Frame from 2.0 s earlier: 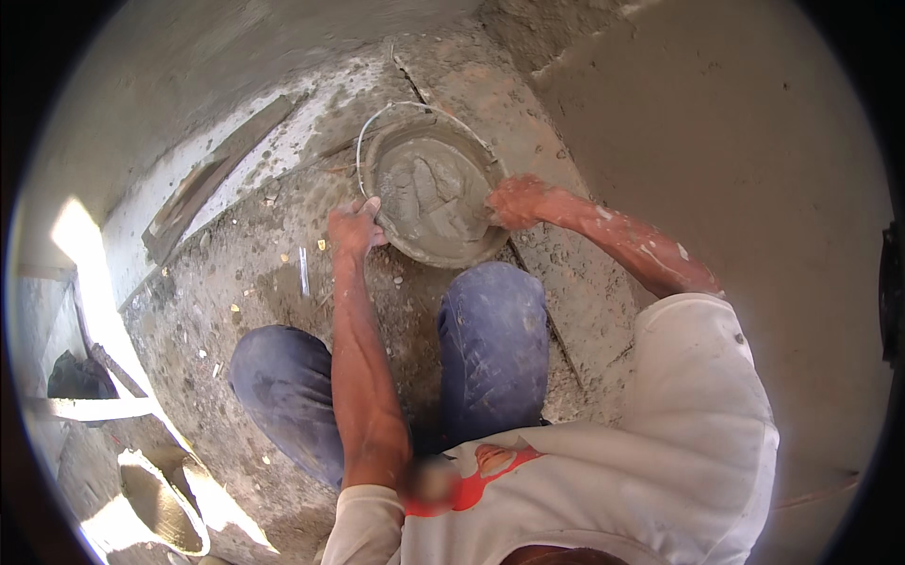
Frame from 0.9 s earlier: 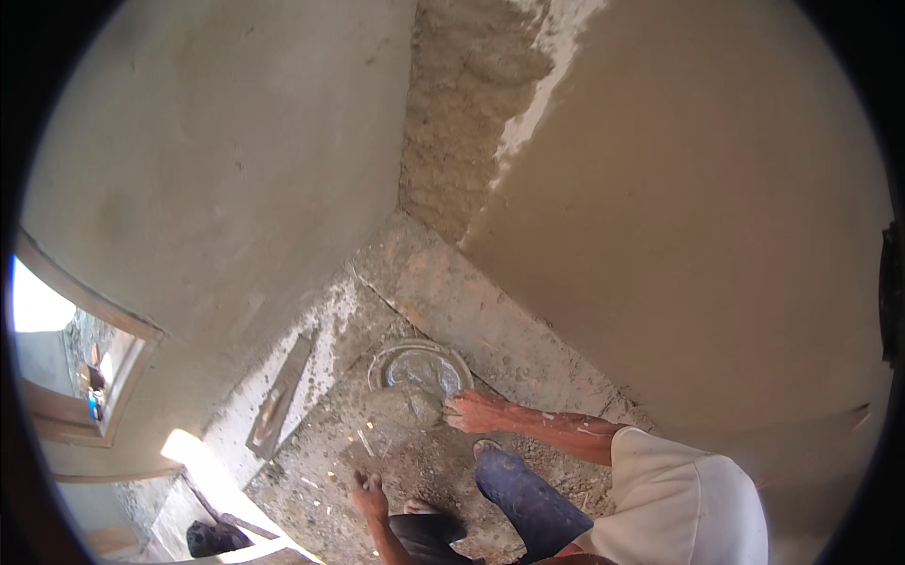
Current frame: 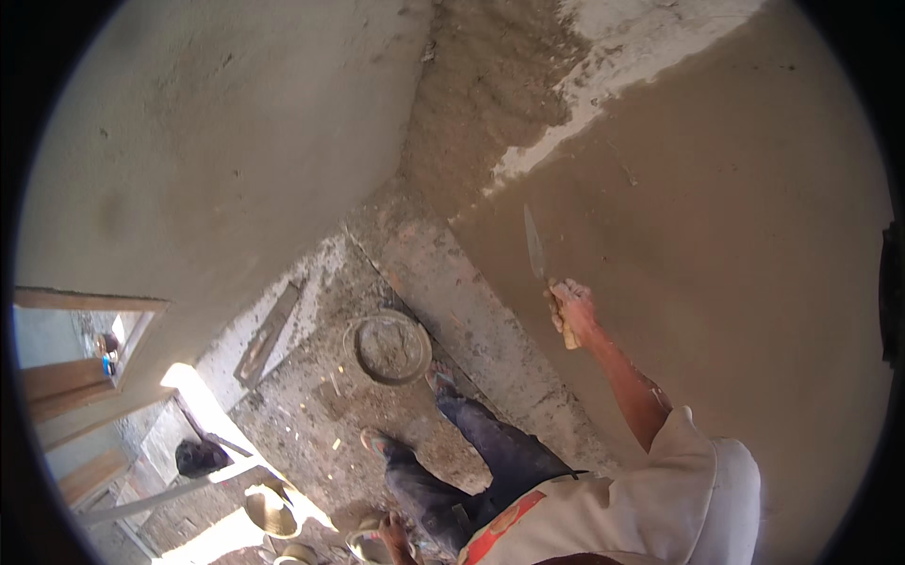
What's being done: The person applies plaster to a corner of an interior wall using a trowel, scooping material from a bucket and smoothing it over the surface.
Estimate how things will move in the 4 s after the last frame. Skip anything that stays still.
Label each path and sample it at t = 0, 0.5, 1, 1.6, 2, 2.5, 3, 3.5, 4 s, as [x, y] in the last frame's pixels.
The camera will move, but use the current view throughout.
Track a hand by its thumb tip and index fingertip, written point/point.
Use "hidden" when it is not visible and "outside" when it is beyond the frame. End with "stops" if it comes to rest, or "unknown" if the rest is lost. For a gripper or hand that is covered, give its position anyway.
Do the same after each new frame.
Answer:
pointed trowel with wooden handle: [539, 260] [424, 341] [395, 352] [394, 354] [325, 344] [574, 269] [433, 329] [392, 360] [380, 362]
left hand: [391, 509]/[395, 509] [423, 470]/[396, 474] [422, 476]/[399, 482] [412, 469]/[392, 477] [403, 464]/[377, 463] [405, 472]/[382, 470] stops
right hand: [553, 285]/[552, 293] [444, 359]/[446, 352] [403, 365]/[408, 358] [410, 371]/[415, 364] [374, 347]/[374, 342] [588, 296]/[583, 308] [444, 356]/[448, 350] [399, 375]/[404, 366] [395, 376]/[403, 367]

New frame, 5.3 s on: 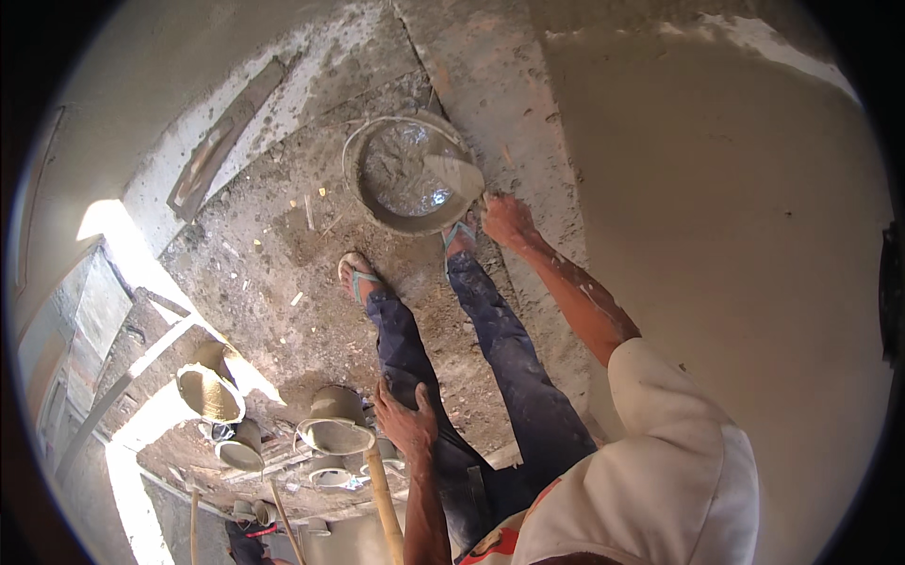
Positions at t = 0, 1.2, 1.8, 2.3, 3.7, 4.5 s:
pointed trowel with wooden handle: [462, 179] [426, 179] hidden [596, 239] [396, 186] hidden
left hand: [421, 387]/[381, 379] [411, 383]/[375, 379] [406, 361]/[368, 353] [420, 375]/[380, 365] [415, 395]/[378, 382] [412, 354]/[369, 342]
right hand: [488, 215]/[490, 203] [449, 214]/[457, 194] unknown

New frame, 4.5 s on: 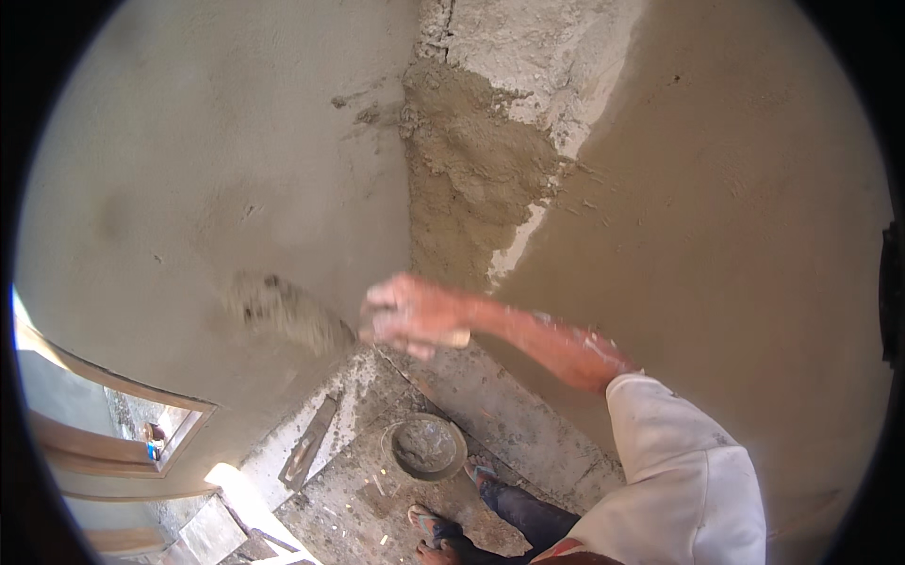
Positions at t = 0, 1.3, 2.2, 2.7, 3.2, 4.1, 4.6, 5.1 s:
pointed trowel with wooden handle: [322, 328] [437, 450] [421, 453] [364, 304] [557, 396] [436, 463] [425, 457] [425, 449]
left hand: [445, 537]/[420, 537] outside [451, 560]/[428, 564] [430, 542]/[405, 541] [445, 553]/[425, 552] [452, 564]/[429, 564] [455, 564]/[430, 562] [455, 555]/[431, 558]
right hand: [370, 329]/[375, 335] [451, 461]/[451, 455] [439, 468]/[445, 459] [415, 308]/[414, 320] [573, 409]/[573, 418] [445, 472]/[450, 468] [436, 470]/[440, 464] [444, 462]/[448, 453]

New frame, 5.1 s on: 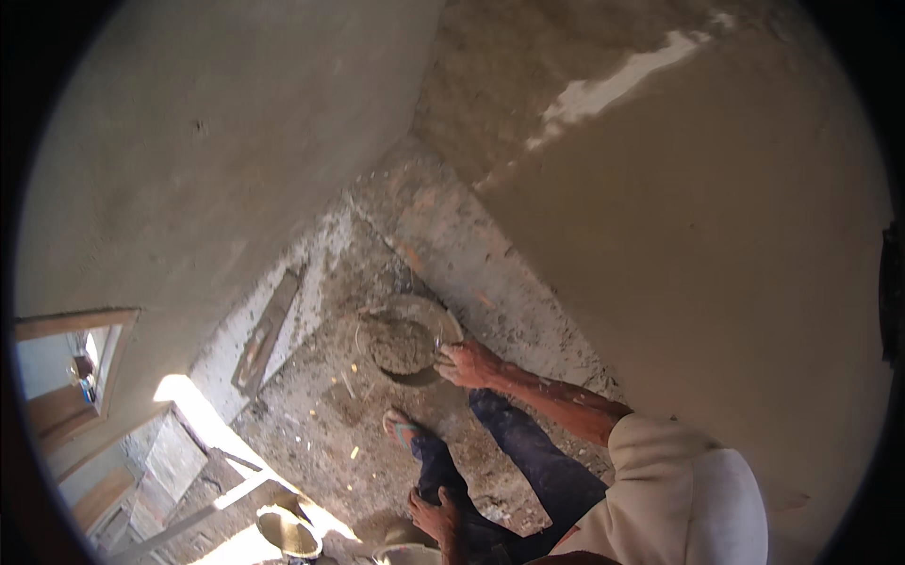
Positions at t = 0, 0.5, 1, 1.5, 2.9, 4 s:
pointed trowel with wooden handle: [410, 349] hidden [631, 401] [466, 345] [416, 358] hidden
left hand: [443, 490]/[412, 492] [402, 463]/[372, 460] [402, 467]/[385, 469] [374, 353]/[369, 349] [386, 379]/[377, 368] [388, 495]/[374, 492]

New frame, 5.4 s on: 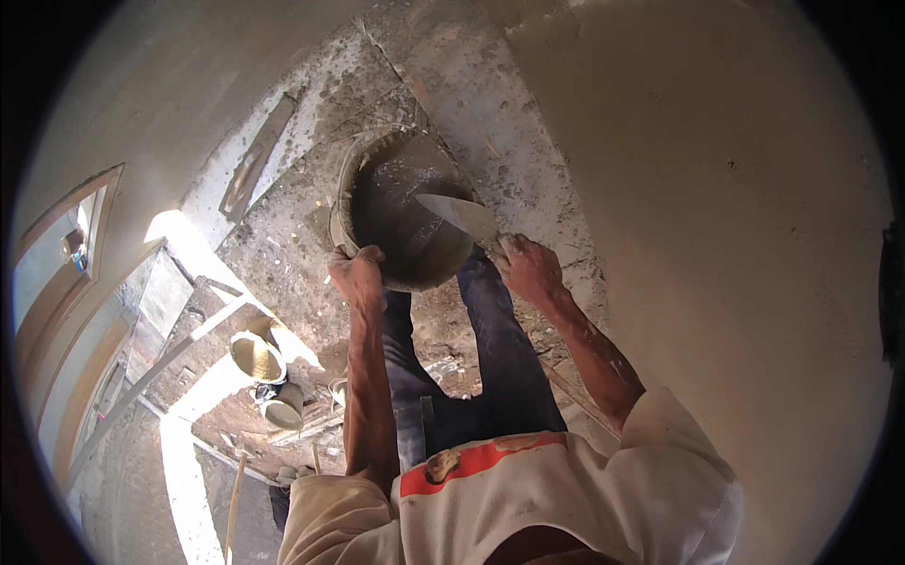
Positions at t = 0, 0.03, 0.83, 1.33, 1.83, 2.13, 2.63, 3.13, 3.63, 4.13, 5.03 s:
pointed trowel with wooden handle: [470, 220] [464, 217] [393, 309] [239, 299] hidden [855, 184] [385, 191] [285, 231] [186, 61] hidden [405, 139]
plaster bucket with wire handle: [404, 210] [406, 218] [427, 314] [271, 226] [244, 260] [244, 252] [313, 243] [296, 209] [262, 151] [226, 227] [307, 128]
left hand: [376, 251]/[370, 242] [373, 261]/[366, 251] [339, 360]/[315, 334] [240, 311]/[228, 295] [214, 308]/[210, 299] [213, 294]/[207, 285] [208, 264]/[197, 221] [203, 224]/[189, 197] [223, 215]/[219, 209] [210, 272]/[211, 267] [206, 133]/[174, 130]
right hand: [502, 257]/[505, 242] [496, 254]/[498, 238] [426, 336]/[433, 313] [360, 374]/[389, 309] unknown

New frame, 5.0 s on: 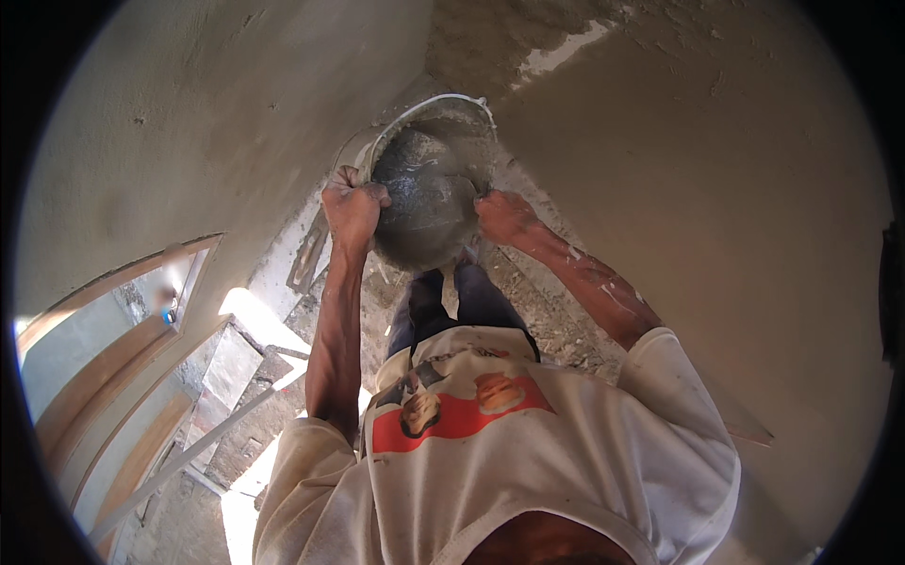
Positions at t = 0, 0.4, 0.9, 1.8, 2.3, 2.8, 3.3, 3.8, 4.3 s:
pointed trowel with wooden handle: [450, 195] [427, 217] [382, 236] [585, 56] [466, 203] [428, 215] [359, 118] [791, 37] [467, 187]
plaster bucket with wire handle: [427, 188] [440, 172] [359, 217] [360, 263] [464, 189] [453, 176] [364, 220] [368, 257] [431, 210]
left hand: [378, 191]/[363, 188] [390, 169]/[371, 166] [314, 236]/[313, 235] [338, 290]/[334, 288] [407, 204]/[399, 192] [399, 188]/[385, 174] [333, 257]/[328, 250] [334, 289]/[327, 282] [384, 222]/[378, 208]
right hand: [484, 222]/[486, 212] [464, 241]/[464, 227] [430, 250]/[431, 232] [613, 103]/[610, 106] [488, 227]/[492, 211] [460, 242]/[461, 224] [487, 144]/[486, 122] [790, 84]/[769, 81] [477, 232]/[481, 215]

